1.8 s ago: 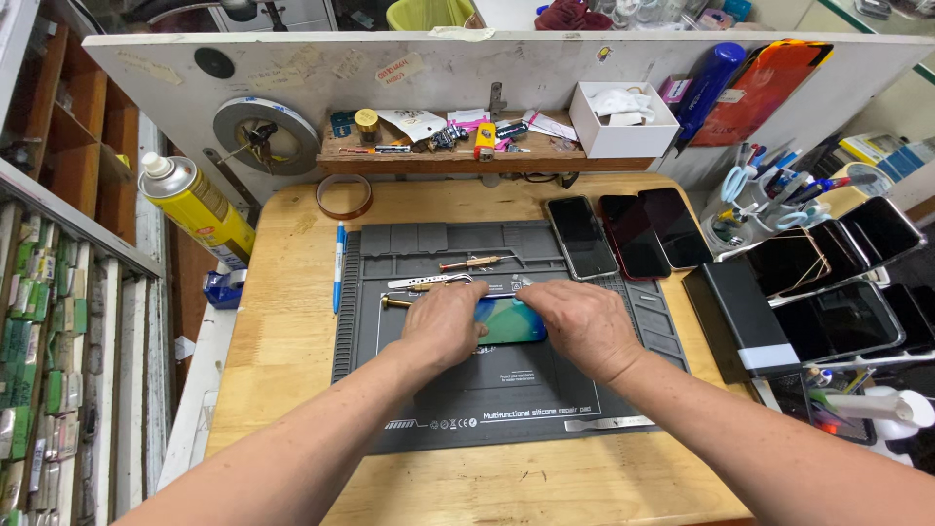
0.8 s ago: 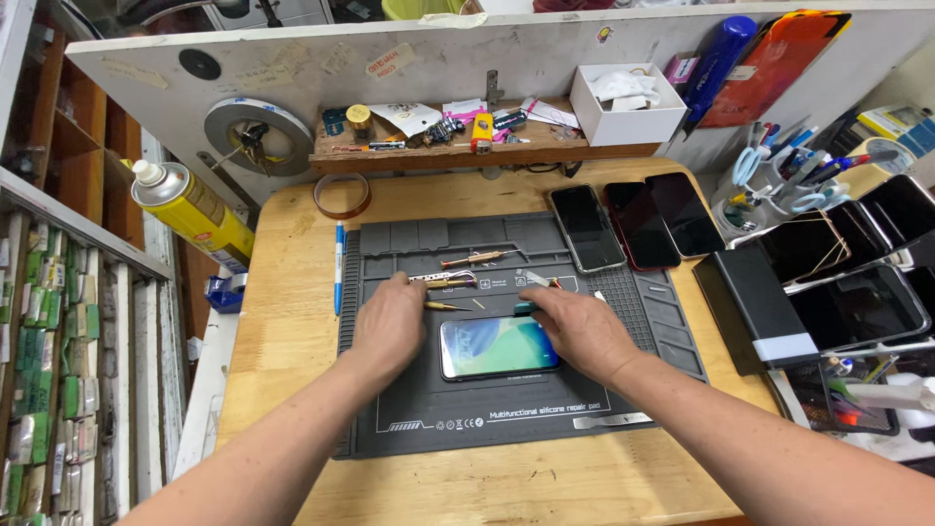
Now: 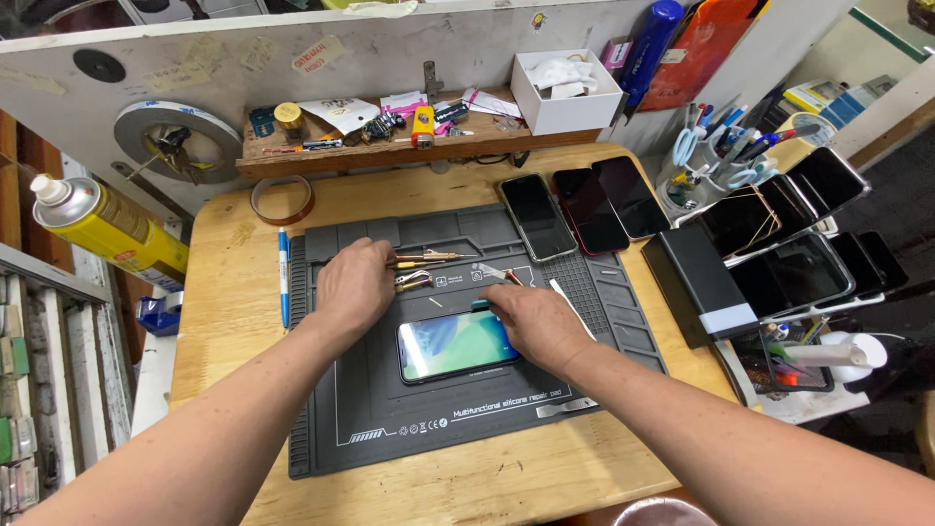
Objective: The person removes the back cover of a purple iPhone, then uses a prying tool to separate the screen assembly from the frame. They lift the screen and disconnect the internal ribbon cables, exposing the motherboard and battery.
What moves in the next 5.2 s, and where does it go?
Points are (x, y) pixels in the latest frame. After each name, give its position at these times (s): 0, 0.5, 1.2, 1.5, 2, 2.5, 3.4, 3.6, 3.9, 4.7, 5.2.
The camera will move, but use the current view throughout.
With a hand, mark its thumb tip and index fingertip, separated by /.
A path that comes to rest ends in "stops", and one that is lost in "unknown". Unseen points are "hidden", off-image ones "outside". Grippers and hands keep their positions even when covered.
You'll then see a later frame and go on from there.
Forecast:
small clear dropper bottle: hidden hidden hidden hidden hidden hidden (417, 238) (457, 287) (514, 328) (512, 325) (467, 314)
gold precision screwdriver: (415, 264) (389, 266) stops
left hand: (386, 267)/(389, 262) (451, 381)/(439, 316) (446, 384)/(435, 327) (446, 385)/(435, 329) (439, 234)/(422, 232) (449, 153)/(422, 155) (434, 253)/(419, 249) (476, 300)/(469, 305) (437, 380)/(427, 316) (432, 387)/(427, 329) (461, 335)/(451, 303)
right hand: (493, 307)/(485, 296) (490, 306)/(479, 298) (480, 301)/(477, 289) (477, 301)/(473, 284) (480, 313)/(473, 284) (478, 313)/(471, 275) (471, 289)/(479, 249) (463, 315)/(464, 271) (508, 343)/(504, 311) (510, 342)/(511, 316) (467, 335)/(470, 297)

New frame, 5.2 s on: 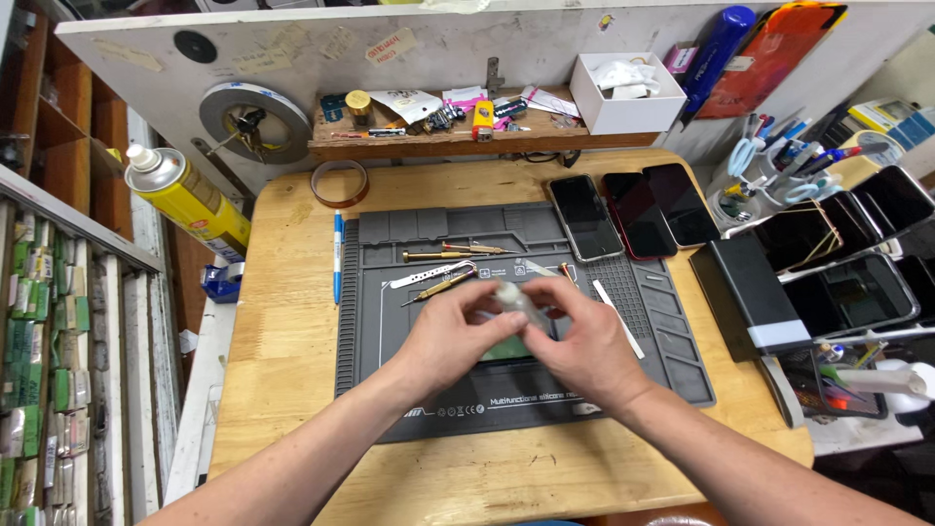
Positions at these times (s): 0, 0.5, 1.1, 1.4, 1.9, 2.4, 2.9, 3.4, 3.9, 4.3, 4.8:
smartphone with blue-green wallpaper: (500, 342) (500, 342) (500, 342) (474, 331) (463, 335) (465, 336) (467, 333) (478, 333) (487, 338) (491, 333) (504, 331)
teal pry tool: (520, 292) (520, 293) (514, 293) (468, 299) (461, 299) (459, 298) (472, 292) (475, 295) (475, 295) (495, 301) (535, 301)
small clear dropper bottle: (520, 304) (463, 198) (468, 207) stops
left hand: (513, 323)/(503, 293) (479, 208)/(469, 188) (455, 307)/(433, 282) (461, 369)/(430, 331) (460, 371)/(428, 328) (460, 374)/(427, 323) (454, 362)/(437, 317) (465, 368)/(452, 314) (475, 370)/(458, 319) (474, 367)/(454, 314) (478, 375)/(476, 297)
right hand: (520, 323)/(525, 287) (527, 299)/(533, 268) (527, 298)/(529, 289) (478, 305)/(478, 296) (470, 302)/(467, 292) (469, 307)/(471, 299) (478, 301)/(477, 289) (485, 304)/(492, 301) (490, 304)/(490, 302) (513, 309)/(517, 304) (544, 311)/(542, 294)

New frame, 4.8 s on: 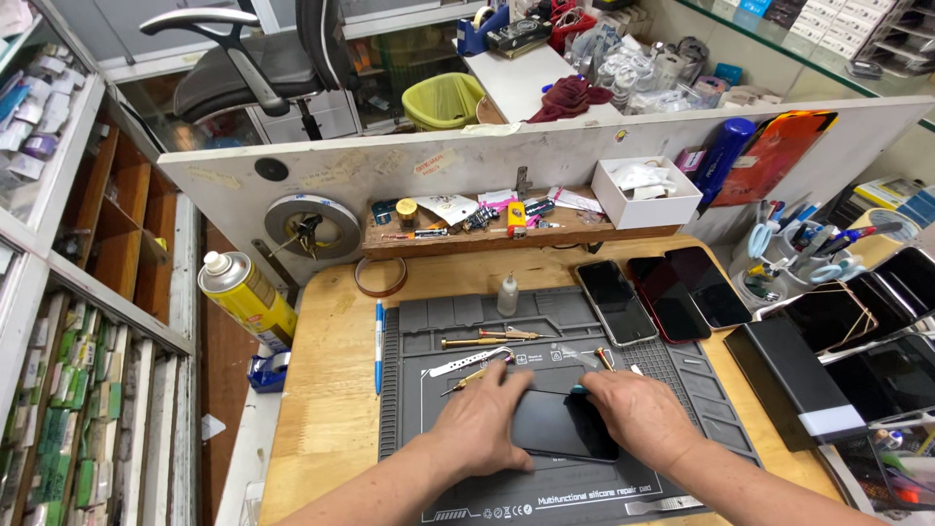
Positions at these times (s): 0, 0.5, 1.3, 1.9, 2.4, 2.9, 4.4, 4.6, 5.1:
smartphone with blue-green wallpaper: (555, 425) (560, 422) (562, 419) (561, 425) (558, 427) (561, 429) (563, 403) (558, 430) (549, 434)
teal pry tool: (579, 390) (575, 384) (577, 375) (590, 384) (588, 388) (591, 376) (579, 404) (575, 425) (573, 388)
left hand: (528, 471)/(521, 386) (539, 461)/(535, 399) (540, 459)/(540, 394) (540, 464)/(541, 394) (539, 467)/(531, 398) (537, 467)/(532, 396) (543, 390)/(534, 378) (515, 383)/(520, 380) (515, 439)/(492, 391)
right hand: (589, 401)/(586, 383) (584, 393)/(575, 374) (584, 381)/(571, 360) (593, 391)/(581, 373) (597, 397)/(583, 376) (587, 386)/(573, 367) (570, 414)/(563, 409) (574, 435)/(571, 428) (577, 397)/(571, 379)

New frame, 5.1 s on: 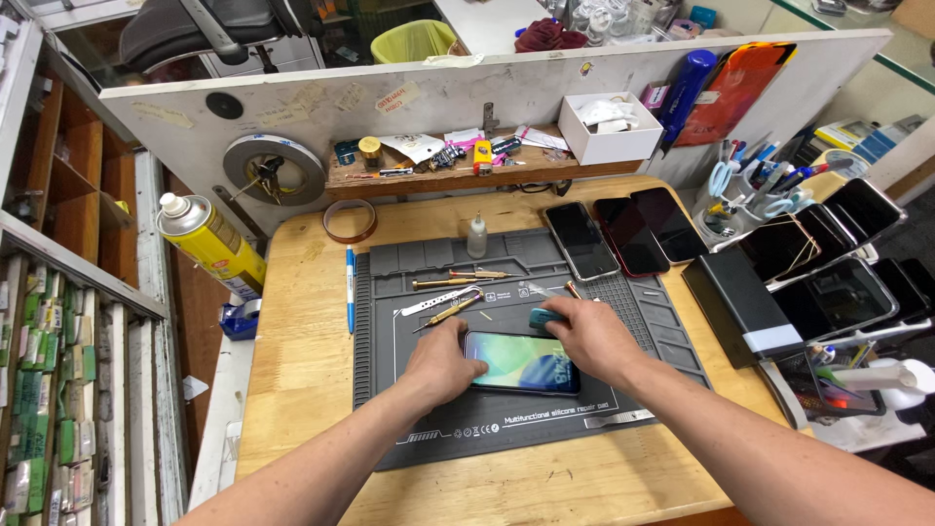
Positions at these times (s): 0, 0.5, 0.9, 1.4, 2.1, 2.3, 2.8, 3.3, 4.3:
teal pry tool: (542, 319) (534, 322) (538, 321) (537, 322) (542, 312) (539, 306) (523, 316) stops
left hand: (487, 367)/(465, 326) (489, 401)/(475, 340) (489, 393)/(477, 329) (490, 393)/(478, 335) stops
right hand: (546, 326)/(541, 311) (539, 327)/(533, 314) (545, 325)/(538, 312) (545, 328)/(537, 316) (543, 326)/(538, 308) (541, 317)/(536, 296) (526, 326)/(514, 304) (529, 328)/(521, 308) (530, 330)/(523, 317)

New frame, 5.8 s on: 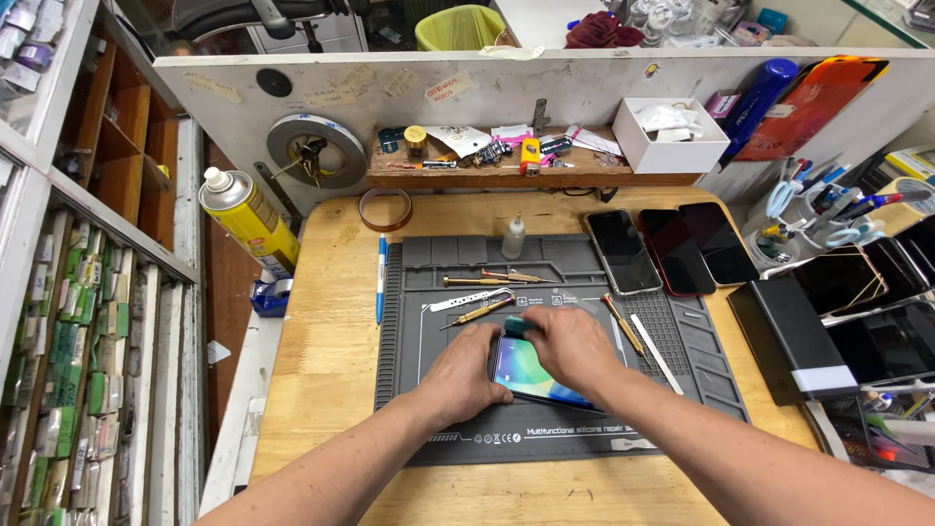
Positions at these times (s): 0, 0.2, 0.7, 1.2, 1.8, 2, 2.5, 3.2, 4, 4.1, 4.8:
smartphone with blue-green wallpaper: (548, 374) (550, 375) (548, 373) (549, 375) (561, 378) (561, 378) (562, 377) (562, 378) (569, 380) (567, 379) (560, 377)
teal pry tool: (516, 324) (518, 320) (516, 319) (541, 327) (599, 332) (598, 337) (598, 338) (595, 339) (613, 335) (610, 339) (598, 337)
left hand: (511, 402)/(499, 329) (511, 403)/(499, 331) (518, 406)/(505, 338) (517, 409)/(499, 342) (539, 416)/(538, 352) (541, 415)/(538, 354) (542, 417)/(540, 351) (542, 417)/(540, 352) (538, 411)/(548, 355) (538, 410)/(547, 355) (540, 413)/(537, 354)
right hand: (528, 334)/(526, 324) (525, 330)/(521, 318) (520, 332)/(517, 312) (552, 335)/(549, 318) (602, 340)/(600, 321) (604, 344)/(600, 328) (604, 344)/(601, 329) (603, 343)/(597, 328) (616, 346)/(606, 325) (617, 350)/(606, 330) (603, 343)/(599, 330)

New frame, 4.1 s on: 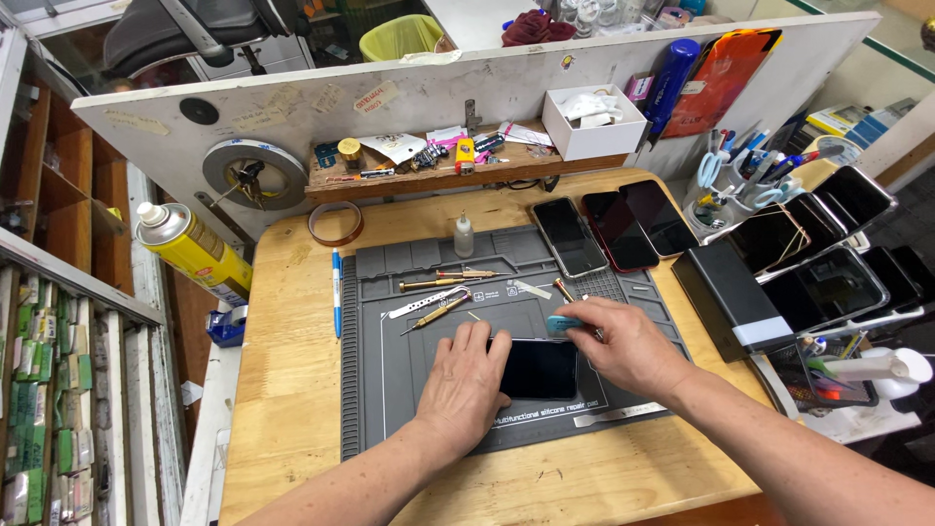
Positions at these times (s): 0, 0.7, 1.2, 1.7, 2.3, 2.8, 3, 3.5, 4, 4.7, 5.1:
teal pry tool: (562, 324) (555, 324) (553, 322) (550, 328) (551, 332) (557, 331) (554, 333) (531, 332) (532, 323) (559, 316) (554, 332)
right hand: (569, 333)/(558, 316) (560, 330)/(556, 318) (557, 328)/(553, 318) (558, 331)/(552, 321) (559, 336)/(553, 327) (565, 338)/(563, 326) (561, 339)/(559, 326) (540, 342)/(534, 325) (533, 328)/(528, 314) (569, 324)/(562, 302) (563, 334)/(552, 318)

